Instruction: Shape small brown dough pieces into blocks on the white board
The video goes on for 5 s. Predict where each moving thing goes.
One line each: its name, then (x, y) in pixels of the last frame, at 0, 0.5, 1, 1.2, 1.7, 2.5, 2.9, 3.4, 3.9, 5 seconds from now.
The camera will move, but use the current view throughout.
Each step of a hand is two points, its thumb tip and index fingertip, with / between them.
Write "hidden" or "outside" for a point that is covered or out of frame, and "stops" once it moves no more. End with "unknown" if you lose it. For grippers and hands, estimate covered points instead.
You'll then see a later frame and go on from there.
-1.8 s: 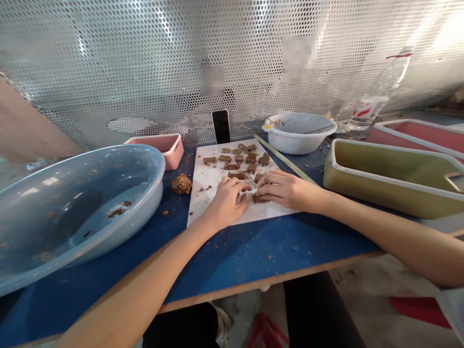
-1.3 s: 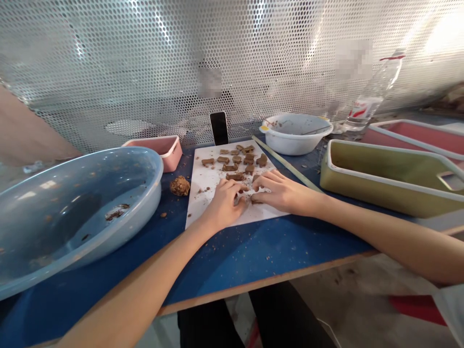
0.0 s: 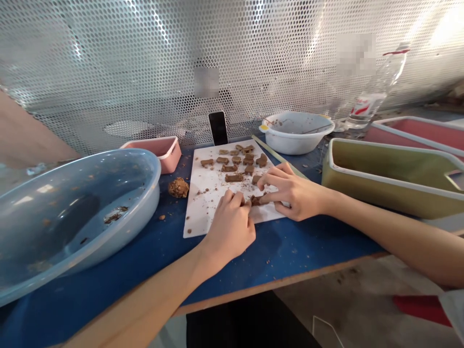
left hand: (244, 215)/(249, 219) (243, 213)/(250, 220) (250, 199)/(255, 202) (259, 197)/(260, 201) (265, 197)/(259, 207) (250, 182)/(247, 203) (260, 192)/(256, 206) (252, 185)/(256, 193) (241, 187)/(247, 191) (237, 187)/(243, 189)
right hand: (273, 200)/(263, 205) (258, 200)/(253, 199) (258, 197)/(256, 195) (260, 197)/(257, 195) (260, 198)/(258, 195) (270, 167)/(276, 171) (261, 193)/(258, 182) (263, 192)/(260, 190) (352, 156)/(350, 163) (255, 196)/(255, 197)

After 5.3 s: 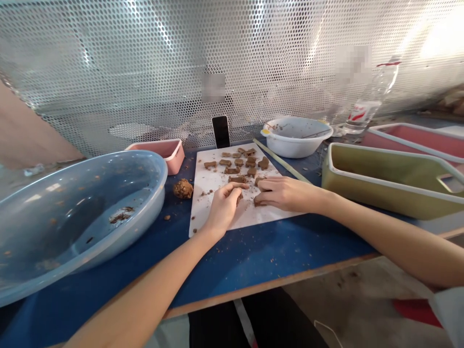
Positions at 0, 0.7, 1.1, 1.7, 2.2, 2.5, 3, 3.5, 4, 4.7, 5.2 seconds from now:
left hand: (243, 189)/(249, 191) (242, 191)/(249, 192) (242, 191)/(249, 192) (260, 188)/(254, 201) (258, 186)/(254, 199) (259, 188)/(253, 203) (259, 187)/(253, 201) (260, 190)/(251, 205) (244, 182)/(249, 193) (239, 187)/(247, 190) (240, 188)/(248, 192)
right hand: (260, 202)/(256, 203) (259, 203)/(257, 203) (262, 201)/(257, 205) (260, 193)/(253, 190) (258, 193)/(254, 186) (259, 194)/(252, 187) (258, 195)/(252, 186) (260, 196)/(253, 185) (260, 203)/(256, 201) stops

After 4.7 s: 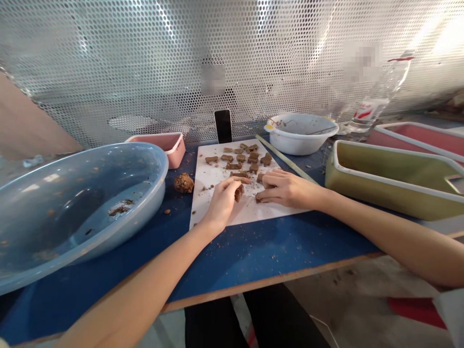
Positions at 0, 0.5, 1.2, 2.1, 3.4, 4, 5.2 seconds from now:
left hand: (242, 183)/(249, 186) (242, 184)/(250, 187) (244, 186)/(251, 189) (250, 206)/(254, 215) (252, 207)/(256, 218) (252, 206)/(256, 219) (250, 206)/(260, 213)
right hand: (261, 200)/(257, 199) (262, 200)/(257, 197) (262, 202)/(259, 199) (270, 198)/(267, 197) (269, 201)/(264, 202) (269, 201)/(265, 204) (267, 203)/(261, 202)

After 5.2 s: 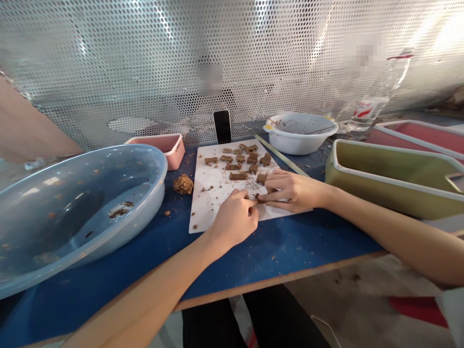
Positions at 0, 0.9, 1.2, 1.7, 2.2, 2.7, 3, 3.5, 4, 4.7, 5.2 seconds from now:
left hand: (250, 207)/(260, 214) (250, 202)/(258, 211) (250, 202)/(257, 212) (244, 197)/(255, 196) (242, 195)/(252, 195) (242, 196)/(252, 196) (243, 197)/(254, 196) (243, 197)/(253, 196) stops
right hand: (267, 204)/(261, 203) (268, 203)/(265, 205) (268, 203)/(265, 205) (267, 198)/(257, 197) (265, 200)/(256, 191) (264, 206)/(263, 194) (268, 203)/(267, 194) (270, 197)/(269, 191) (274, 191)/(269, 190) (267, 203)/(270, 193) (268, 201)/(272, 194)

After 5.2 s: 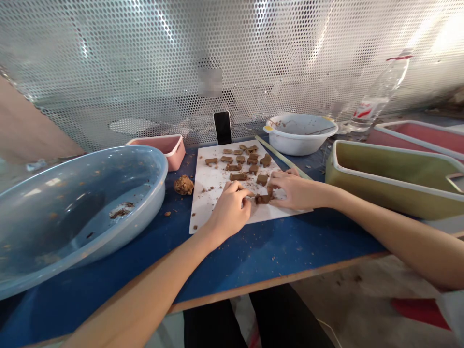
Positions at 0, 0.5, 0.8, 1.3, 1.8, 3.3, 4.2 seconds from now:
left hand: (244, 199)/(254, 201) (244, 198)/(254, 201) (244, 198)/(255, 199) (244, 198)/(255, 199) (244, 197)/(254, 198) (259, 202)/(256, 200) (264, 211)/(254, 203)

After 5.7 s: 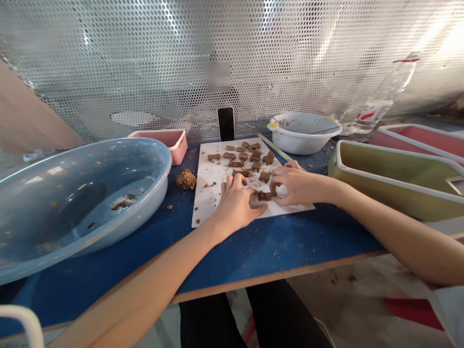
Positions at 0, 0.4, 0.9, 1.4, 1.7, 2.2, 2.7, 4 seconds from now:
right hand: (273, 198)/(275, 194) (272, 197)/(276, 193) (272, 196)/(276, 192) (272, 194)/(275, 190) (273, 197)/(275, 194) (280, 190)/(276, 191) (277, 191)/(275, 193) (277, 194)/(276, 197)

